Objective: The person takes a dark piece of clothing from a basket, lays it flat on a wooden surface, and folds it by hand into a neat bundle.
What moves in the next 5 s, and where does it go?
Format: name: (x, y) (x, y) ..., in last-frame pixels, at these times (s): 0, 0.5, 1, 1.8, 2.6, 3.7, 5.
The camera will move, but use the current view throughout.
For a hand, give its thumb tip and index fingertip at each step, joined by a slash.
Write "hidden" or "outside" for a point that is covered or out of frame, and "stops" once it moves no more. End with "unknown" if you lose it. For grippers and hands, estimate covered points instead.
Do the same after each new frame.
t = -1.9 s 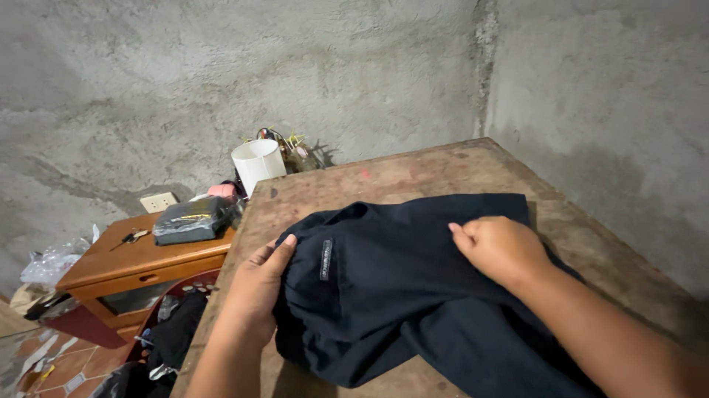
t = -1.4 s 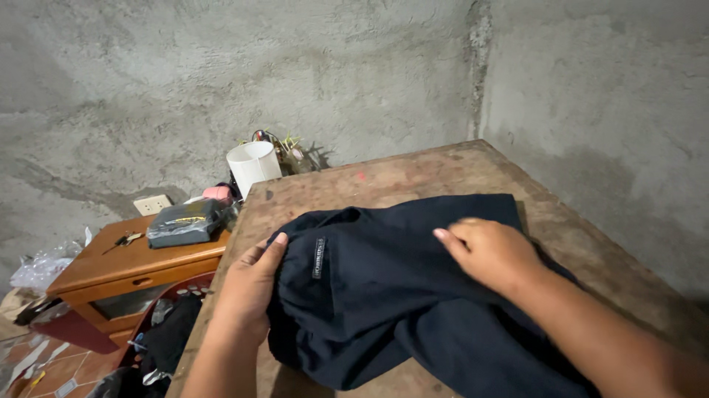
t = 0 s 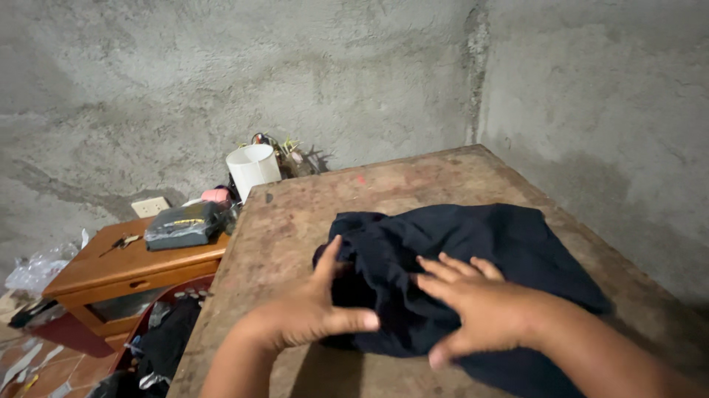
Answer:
dark navy shorts: (454, 271) (452, 283) (400, 237) (376, 237) (367, 270) (365, 266) (384, 262)
left hand: (372, 323)/(334, 240) (352, 268)/(347, 247) (298, 210)/(318, 199) (351, 266)/(327, 233) (260, 268)/(242, 257) (273, 265)/(261, 233) (308, 290)/(300, 279)
right hand: (442, 356)/(417, 280) (458, 277)/(407, 245) (495, 162)/(479, 150) (416, 255)/(416, 230) (462, 219)/(476, 203) (447, 216)/(458, 217) (491, 217)/(492, 207)

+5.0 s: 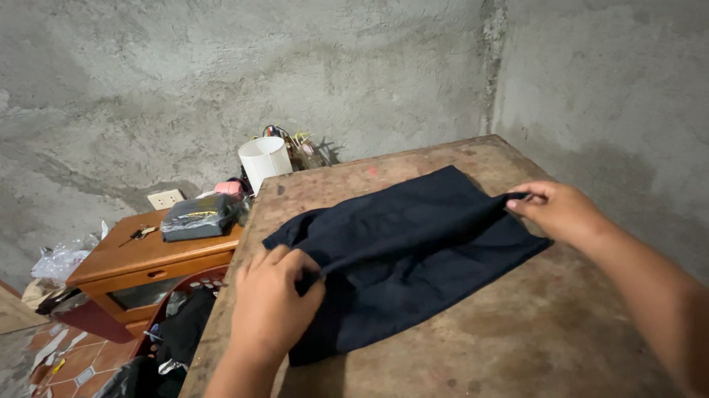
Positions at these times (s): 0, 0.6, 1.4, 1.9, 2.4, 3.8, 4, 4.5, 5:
dark navy shorts: (399, 254) (404, 252) (396, 234) (411, 223) (396, 233) (393, 227) (394, 225) (410, 221) (438, 275)
left hand: (322, 282)/(314, 270) (338, 326)/(337, 295) (346, 289)/(344, 248) (304, 260)/(307, 242) (290, 268)/(286, 258) (321, 292)/(318, 278) (330, 285)/(322, 273) (289, 245)/(286, 240) (250, 174)/(243, 173)
right hand: (511, 209)/(511, 199) (539, 224)/(527, 199) (503, 250)/(495, 238) (518, 216)/(513, 199) (510, 235)/(504, 229) (499, 261)/(498, 253) (497, 235)/(497, 226) (503, 227)/(505, 204) (531, 140)/(531, 128)

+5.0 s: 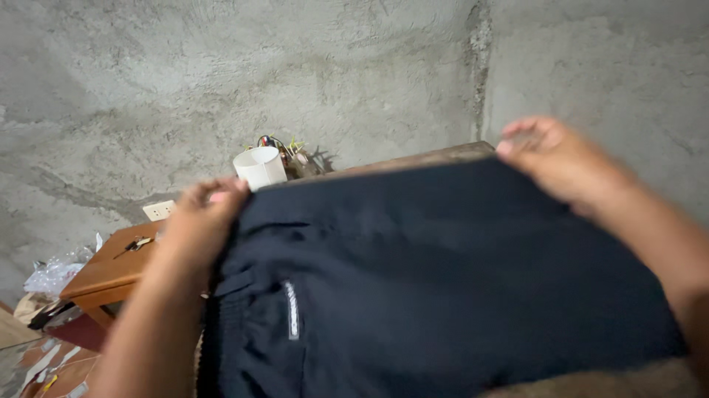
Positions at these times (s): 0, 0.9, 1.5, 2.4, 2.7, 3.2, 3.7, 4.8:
dark navy shorts: (421, 282) (393, 297) (393, 297) (393, 297) (393, 297) (402, 303) (364, 213) (392, 276)
left hand: (239, 188)/(233, 188) (352, 260)/(347, 244) (361, 272)/(358, 249) (362, 272)/(359, 249) (340, 256)/(337, 245) (305, 261)/(292, 256) (277, 179)/(263, 170) (300, 270)/(291, 275)
right hand: (506, 150)/(507, 139) (360, 259)/(354, 235) (409, 232)/(416, 213) (420, 284)/(414, 253) (467, 248)/(458, 222) (436, 236)/(430, 219) (451, 148)/(449, 130) (511, 230)/(484, 231)

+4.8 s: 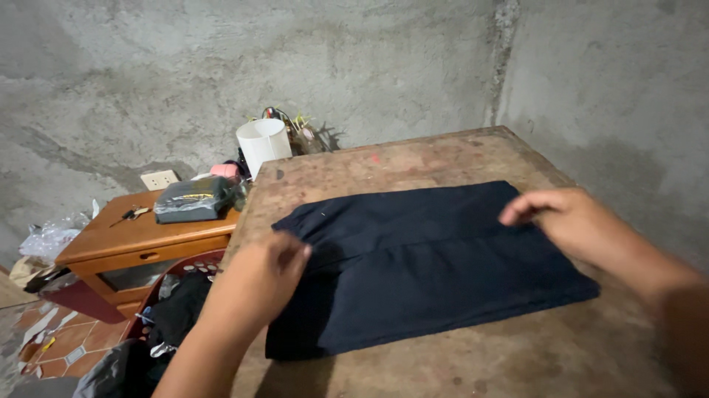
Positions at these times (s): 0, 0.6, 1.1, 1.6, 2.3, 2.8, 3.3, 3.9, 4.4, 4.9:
left hand: (308, 252)/(297, 255) (321, 222)/(311, 208) (228, 188)/(232, 195) (357, 235)/(350, 214) (361, 241)/(357, 215) (363, 242)/(357, 216) (362, 240)/(357, 215) (437, 240)/(427, 213) (351, 233)/(346, 224) (327, 226)/(321, 222)
right hand: (536, 217)/(506, 217) (422, 250)/(416, 224) (421, 251)/(415, 227) (416, 250)/(408, 224) (443, 202)/(444, 185) (382, 219)/(379, 203) (386, 235)/(384, 216) (470, 228)/(469, 207) stops

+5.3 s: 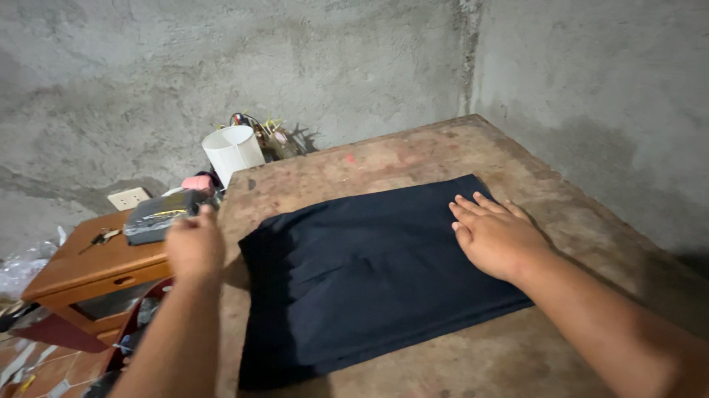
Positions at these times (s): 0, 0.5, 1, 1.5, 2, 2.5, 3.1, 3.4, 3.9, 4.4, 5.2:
dark navy shorts: (390, 271) (390, 271) (390, 271) (390, 271) (390, 271) (394, 268) (404, 263) (385, 236) (402, 232) stops
left hand: (204, 209)/(204, 227) (281, 209)/(275, 220) (350, 243)/(335, 215) (341, 246)/(331, 219) (345, 246)/(334, 217) (267, 244)/(231, 236) (275, 239)/(253, 219) (287, 210)/(273, 181) (359, 255)/(349, 230) (361, 255)/(350, 229) (429, 286)/(428, 260)
right hand: (460, 226)/(457, 204) (458, 226)/(453, 205) (364, 236)/(359, 212) (423, 202)/(423, 182) (396, 237)/(392, 218) (474, 196)/(500, 175) (469, 179)/(475, 146) (437, 166)/(441, 130) (456, 232)/(455, 200) (395, 275)/(392, 232) (453, 285)/(445, 266)

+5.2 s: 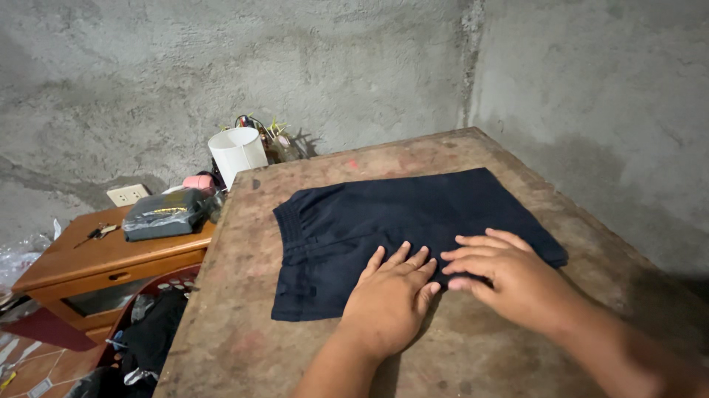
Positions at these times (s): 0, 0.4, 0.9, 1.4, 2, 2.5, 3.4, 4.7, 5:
dark navy shorts: (407, 237) (404, 238) (404, 236) (396, 240) (393, 242) (395, 240) (415, 236) (408, 235) (408, 235)
left hand: (434, 287)/(432, 263) (391, 244)/(404, 249) (335, 227)/(369, 215) (319, 249)/(317, 222) (322, 251)/(320, 227) (324, 248)/(325, 221) (353, 185)/(334, 178) (338, 255)/(324, 233) unknown
right hand: (456, 288)/(448, 269) (448, 296)/(435, 288) (486, 185)/(461, 200) (376, 219)/(374, 188) (388, 214)/(385, 201) (413, 205)/(414, 185) (514, 200)/(510, 186) (375, 254)/(371, 221) (433, 242)/(428, 212)

